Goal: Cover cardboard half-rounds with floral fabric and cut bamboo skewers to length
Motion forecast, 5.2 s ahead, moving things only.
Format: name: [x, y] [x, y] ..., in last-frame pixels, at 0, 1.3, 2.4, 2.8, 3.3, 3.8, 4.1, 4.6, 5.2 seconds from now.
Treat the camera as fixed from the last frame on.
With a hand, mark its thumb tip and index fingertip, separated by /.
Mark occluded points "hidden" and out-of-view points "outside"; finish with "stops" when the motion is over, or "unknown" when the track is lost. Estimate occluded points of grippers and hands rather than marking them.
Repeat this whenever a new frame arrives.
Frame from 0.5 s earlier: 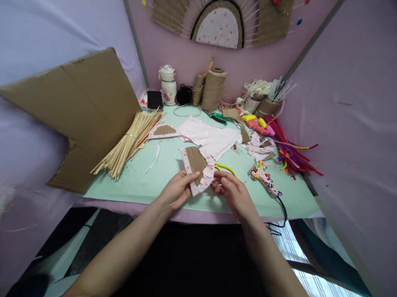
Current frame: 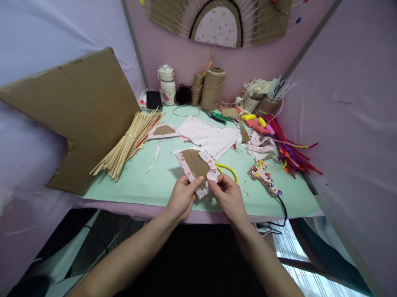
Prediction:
cardboard half-round with floral fabric: [197, 167] [199, 172] [200, 170] [201, 171] [202, 172] [204, 174] [209, 177] [213, 180] [215, 183]
left hand: [200, 179]/[199, 174] [203, 181]/[200, 175] [205, 182]/[199, 172] [205, 183]/[199, 172] [206, 185]/[198, 172] [208, 186]/[201, 174] [212, 190]/[205, 176] [212, 195]/[207, 180] [212, 199]/[208, 184]
right hand: [205, 183]/[210, 189] [207, 180]/[208, 185] [209, 180]/[210, 186] [216, 179]/[211, 182] [214, 180]/[212, 185] [218, 179]/[215, 189] [219, 177]/[216, 185] [223, 176]/[218, 183] [220, 181]/[222, 194]

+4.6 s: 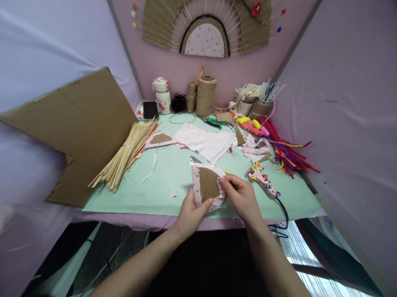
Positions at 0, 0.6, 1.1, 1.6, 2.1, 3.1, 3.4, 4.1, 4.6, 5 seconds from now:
cardboard half-round with floral fabric: [208, 185] [210, 188] [208, 192] [213, 164] [209, 172] [203, 176] [200, 177] [192, 168] [199, 173] [198, 174]
left hand: [209, 201]/[204, 186] [209, 205]/[205, 189] [198, 210]/[205, 193] [187, 177]/[190, 166] [193, 175]/[195, 179] [181, 167]/[185, 171] [176, 164]/[181, 168] [172, 162]/[184, 157] [196, 189]/[194, 166] [201, 195]/[197, 172]
right hand: [217, 181]/[214, 188] [215, 186]/[218, 199] [239, 177]/[219, 175] [223, 169]/[226, 162] [215, 178]/[220, 170] [208, 184]/[214, 173] [206, 185]/[212, 176] [218, 182]/[219, 176] [211, 191]/[203, 194] [206, 192]/[204, 190]

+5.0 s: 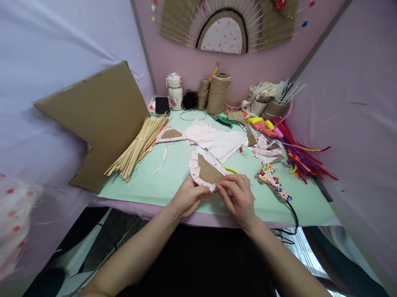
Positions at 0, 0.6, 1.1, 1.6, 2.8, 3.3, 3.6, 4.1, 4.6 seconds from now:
colorful patterned hot glue gun: [272, 181] [272, 181] [272, 181] [272, 181] [270, 177] [295, 176] [244, 195] [230, 193] [225, 203]
left hand: [211, 191]/[207, 168] [209, 186]/[206, 172] [208, 182]/[206, 170] [215, 187]/[211, 172] [202, 185]/[200, 163] [189, 172]/[193, 160] [187, 168]/[197, 156] [172, 159]/[198, 155] [176, 164]/[193, 154]
right hand: [216, 189]/[214, 187] [212, 192]/[213, 187] [210, 186]/[211, 189] [213, 184]/[213, 186] [264, 185]/[274, 178] [278, 186]/[272, 183] [239, 208]/[240, 218] [225, 204]/[230, 216] [221, 215]/[218, 210]

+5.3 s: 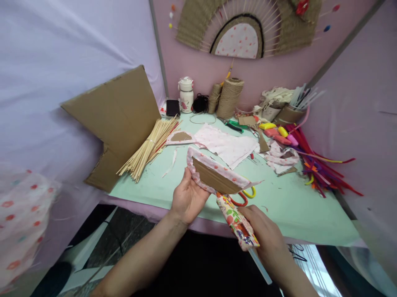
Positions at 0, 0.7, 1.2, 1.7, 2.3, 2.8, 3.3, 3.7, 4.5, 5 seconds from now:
cardboard half-round with floral fabric: [215, 176] [216, 176] [216, 175] [213, 173] [206, 170] [215, 172] [218, 178] [219, 181] [229, 185] [228, 189]
colorful patterned hot glue gun: [238, 222] [238, 220] [238, 220] [238, 216] [284, 182] [289, 193] stops
left hand: [184, 169]/[197, 159] [185, 169]/[195, 156] [184, 169]/[197, 158] [183, 169]/[196, 158] [179, 169]/[188, 160] [190, 167]/[198, 159] [196, 175]/[200, 169] [201, 177]/[205, 176] [222, 194]/[220, 190] [221, 201]/[220, 194]
right hand: [233, 231]/[230, 216] [232, 230]/[231, 217] [234, 227]/[232, 219] [234, 224]/[231, 214] [274, 193]/[276, 194] [249, 201]/[251, 193] [219, 195]/[221, 196] [222, 192]/[229, 193] [233, 186]/[228, 185] [232, 192]/[230, 196]

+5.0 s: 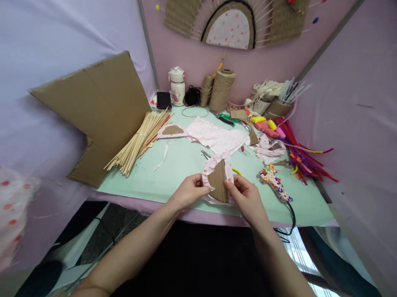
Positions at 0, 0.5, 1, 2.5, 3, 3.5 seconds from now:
cardboard half-round with floral fabric: [218, 180] [216, 180] [220, 180] [216, 182] [203, 163] [194, 157]
colorful patterned hot glue gun: [274, 181] [274, 181] [274, 181] [274, 181] [273, 177] [236, 180]
left hand: [211, 191]/[210, 186] [214, 192]/[211, 185] [215, 187]/[209, 190] [196, 168]/[216, 171] [174, 153]/[198, 148] [169, 152]/[186, 143]
right hand: [221, 183]/[220, 187] [219, 184]/[219, 189] [224, 182]/[221, 186] [235, 179]/[230, 175] [265, 184]/[275, 178] [226, 191]/[224, 198]

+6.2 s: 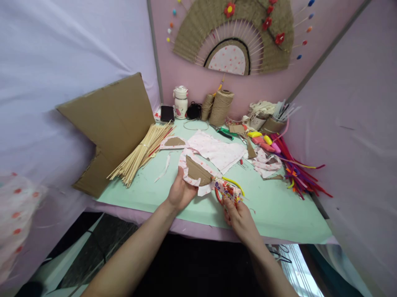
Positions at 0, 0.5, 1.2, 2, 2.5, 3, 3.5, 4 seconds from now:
cardboard half-round with floral fabric: [198, 172] [198, 172] [198, 172] [199, 173] [198, 171] [211, 184] stops
colorful patterned hot glue gun: [228, 191] [227, 191] [225, 192] [255, 186] [272, 183] [270, 190] stops
left hand: [176, 167]/[194, 161] [176, 167]/[193, 159] [178, 167]/[195, 162] [178, 167]/[195, 162] [181, 168]/[192, 160] [202, 196]/[207, 172] [209, 206]/[214, 188] [209, 207]/[214, 189]

